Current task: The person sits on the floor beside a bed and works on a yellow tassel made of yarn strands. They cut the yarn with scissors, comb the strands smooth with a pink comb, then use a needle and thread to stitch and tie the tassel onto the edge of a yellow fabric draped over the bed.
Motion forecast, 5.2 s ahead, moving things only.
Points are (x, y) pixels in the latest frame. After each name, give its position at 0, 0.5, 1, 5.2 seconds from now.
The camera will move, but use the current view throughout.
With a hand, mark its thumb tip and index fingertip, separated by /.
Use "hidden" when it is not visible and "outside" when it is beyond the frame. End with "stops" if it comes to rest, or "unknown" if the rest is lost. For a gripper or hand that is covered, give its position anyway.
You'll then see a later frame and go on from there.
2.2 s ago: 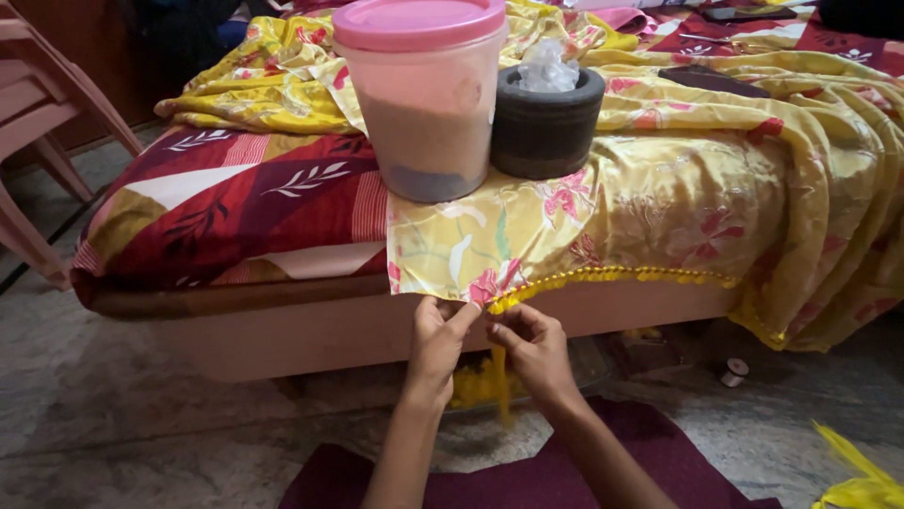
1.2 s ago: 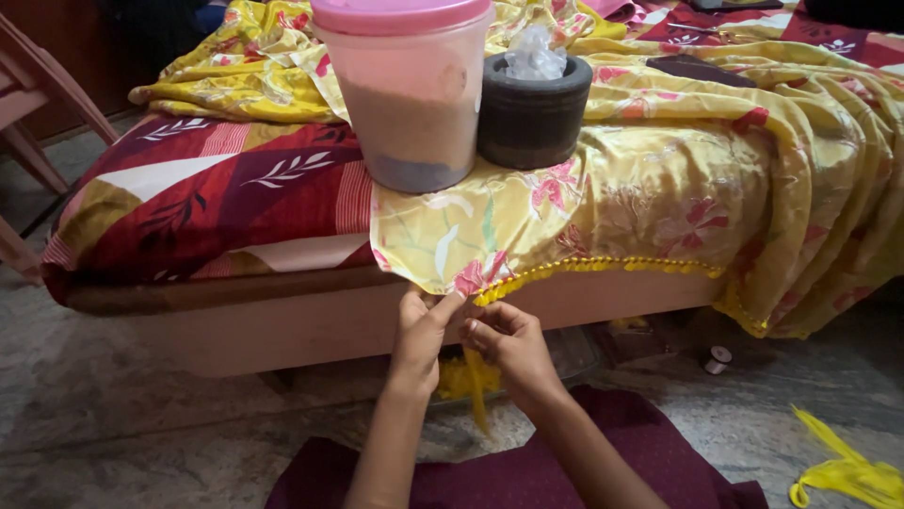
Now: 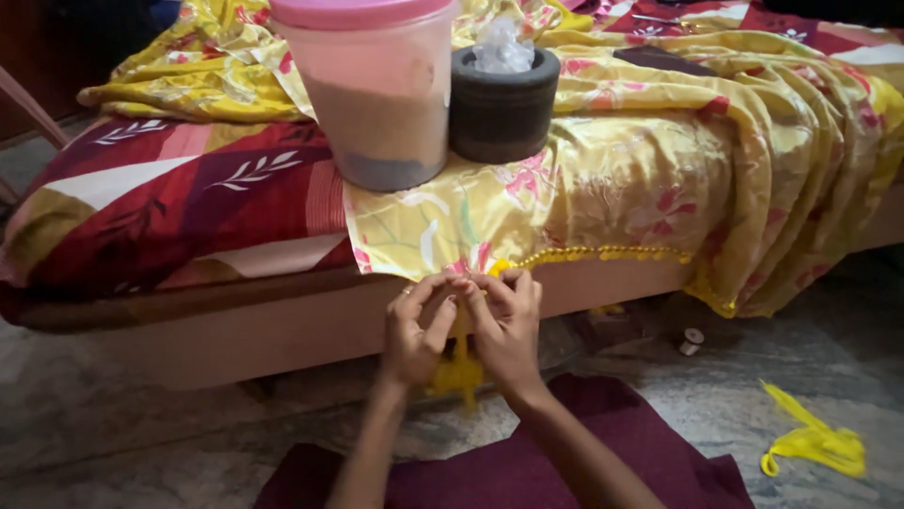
yellow yarn tassel: (465, 361) (482, 358) (467, 361) (475, 390)
left hand: (448, 299)/(458, 278) (460, 285)/(473, 275) (456, 287)/(471, 276) (449, 298)/(460, 298)
right hand: (467, 286)/(465, 283) (471, 259)/(465, 255) (473, 248)/(470, 246) outside

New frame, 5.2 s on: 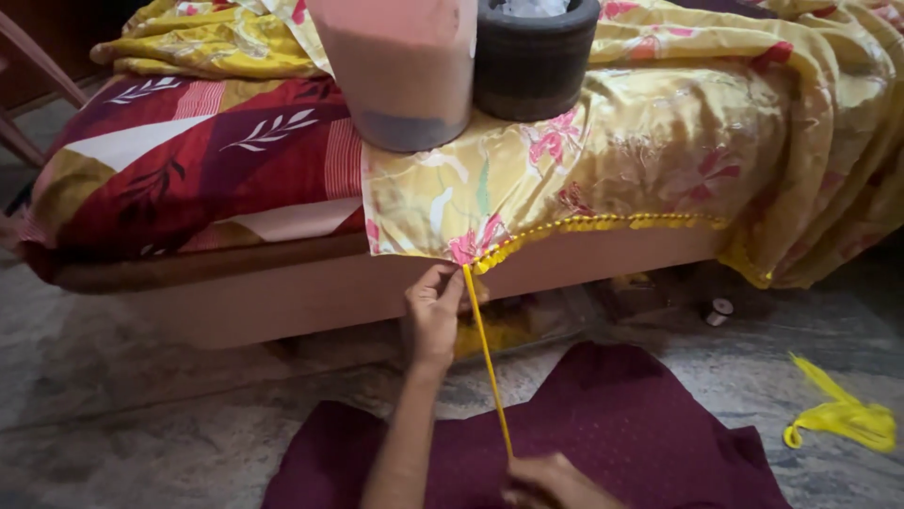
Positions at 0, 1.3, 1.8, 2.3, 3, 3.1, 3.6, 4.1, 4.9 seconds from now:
yellow yarn tassel: (489, 363) (468, 281) (461, 303) (486, 329) (482, 322) (489, 325) (481, 320) (480, 333) (482, 329)
pink comb: hidden hidden hidden (651, 337) (608, 259) (600, 271) (606, 308) (589, 344) hidden
left hand: (462, 269)/(472, 270) (456, 268)/(467, 276) (459, 264)/(467, 272) (467, 262)/(479, 264) (473, 268)/(483, 267) (472, 268)/(481, 269) (479, 269)/(488, 273) (475, 269)/(486, 278) (469, 295)/(469, 292)
right hand: (513, 495)/(512, 492) (466, 283)/(455, 288) (583, 443)/(580, 460) (580, 347)/(551, 323) (533, 293)/(514, 271) (535, 301)/(517, 281) (526, 274)/(514, 283) (544, 308)/(534, 304) (476, 271)/(466, 279)

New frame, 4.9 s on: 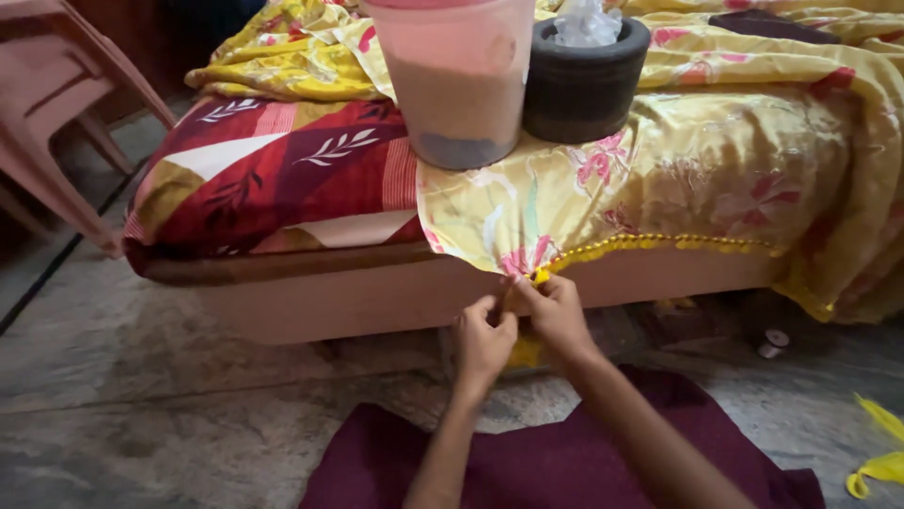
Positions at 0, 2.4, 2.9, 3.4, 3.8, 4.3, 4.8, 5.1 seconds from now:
yellow yarn tassel: (520, 336) (504, 330) (491, 340) (507, 330) (504, 338) (513, 342) (509, 347) (507, 350)
left hand: (508, 302)/(509, 300) (494, 286)/(488, 281) (497, 284)/(490, 278) (498, 285)/(493, 278) (505, 288)/(511, 286) (505, 288)/(504, 285) (496, 294)/(489, 292) (494, 294)/(488, 289)
right hand: (517, 279)/(506, 287) outside unknown

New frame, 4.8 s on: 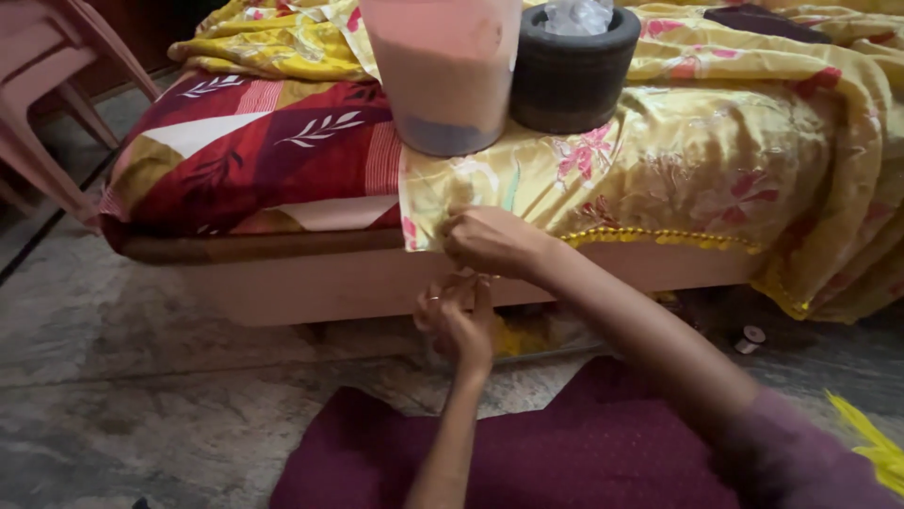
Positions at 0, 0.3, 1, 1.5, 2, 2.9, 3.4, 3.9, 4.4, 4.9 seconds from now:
right hand: (460, 254)/(463, 255) (465, 262)/(456, 251) (508, 288)/(504, 278) (461, 267)/(465, 263) (486, 284)/(480, 271) (471, 273)/(469, 267) (495, 288)/(493, 276) (532, 276)/(507, 257) (505, 273)/(504, 267) (500, 268)/(494, 269)

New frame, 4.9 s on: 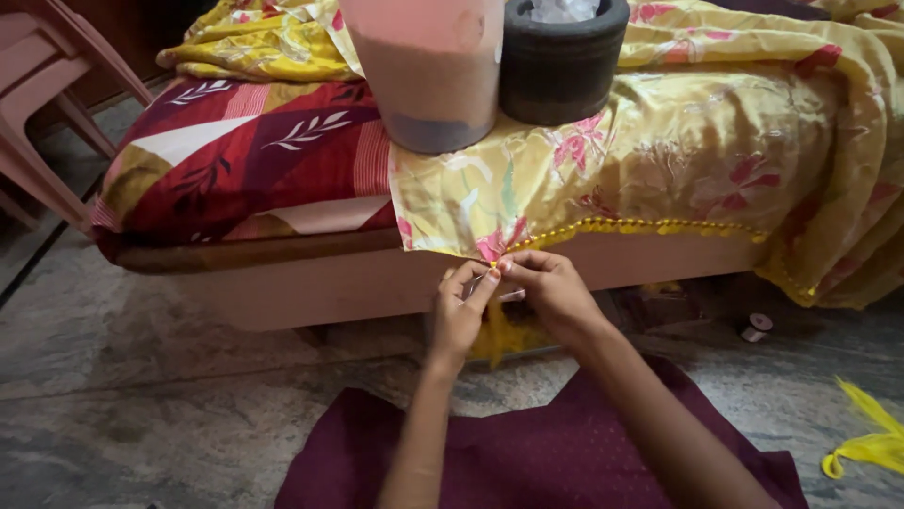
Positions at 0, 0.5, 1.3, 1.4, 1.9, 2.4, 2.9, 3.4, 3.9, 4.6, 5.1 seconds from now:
yellow yarn tassel: (496, 325) (505, 324) (508, 319) (507, 320) (505, 320) (501, 320) (502, 320) (491, 328) (497, 323) (507, 308) (490, 309)
left hand: (496, 275)/(494, 279) (488, 276)/(488, 264) (492, 273)/(484, 265) (495, 274)/(486, 263) (486, 263)/(489, 264) (471, 260)/(469, 264) (495, 261)/(493, 255) (486, 256)/(475, 252) (484, 253)/(482, 254) (474, 225)/(494, 257) (475, 207)/(478, 240)
right hand: (504, 266)/(498, 268) (504, 265)/(498, 266) (500, 270)/(493, 256) (500, 272)/(492, 260) (501, 269)/(500, 265) (512, 267)/(508, 270) (511, 255)/(511, 250) (495, 251)/(493, 241) (504, 263)/(499, 258) (521, 233)/(521, 228) (503, 237)/(499, 228)

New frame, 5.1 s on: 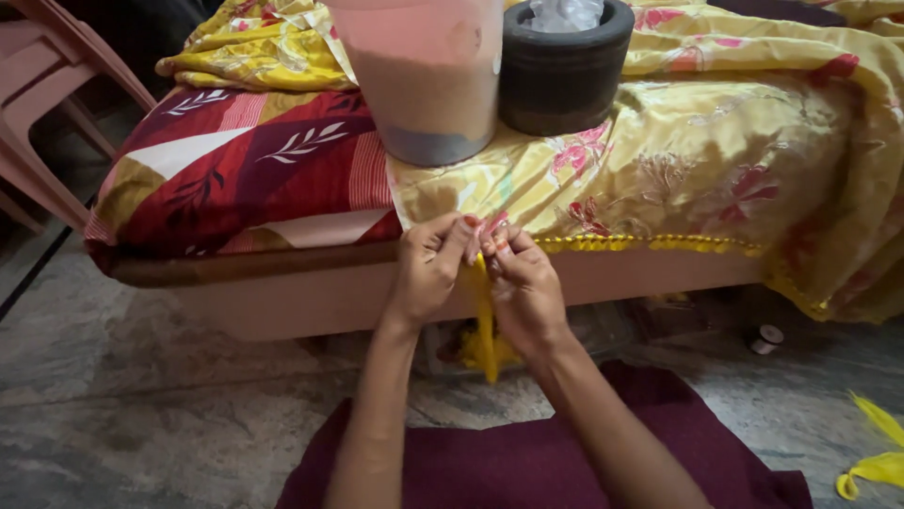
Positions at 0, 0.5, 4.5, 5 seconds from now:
yellow yarn tassel: (486, 320) (482, 317) (467, 279) (473, 301)
yellow floral fabric: (647, 161) (630, 156) (614, 105) (636, 121)
left hand: (469, 217)/(473, 249) (463, 277)/(460, 278) (437, 269)/(419, 240) (468, 258)/(465, 251)
right hand: (498, 246)/(495, 237) (493, 292)/(497, 285) unknown

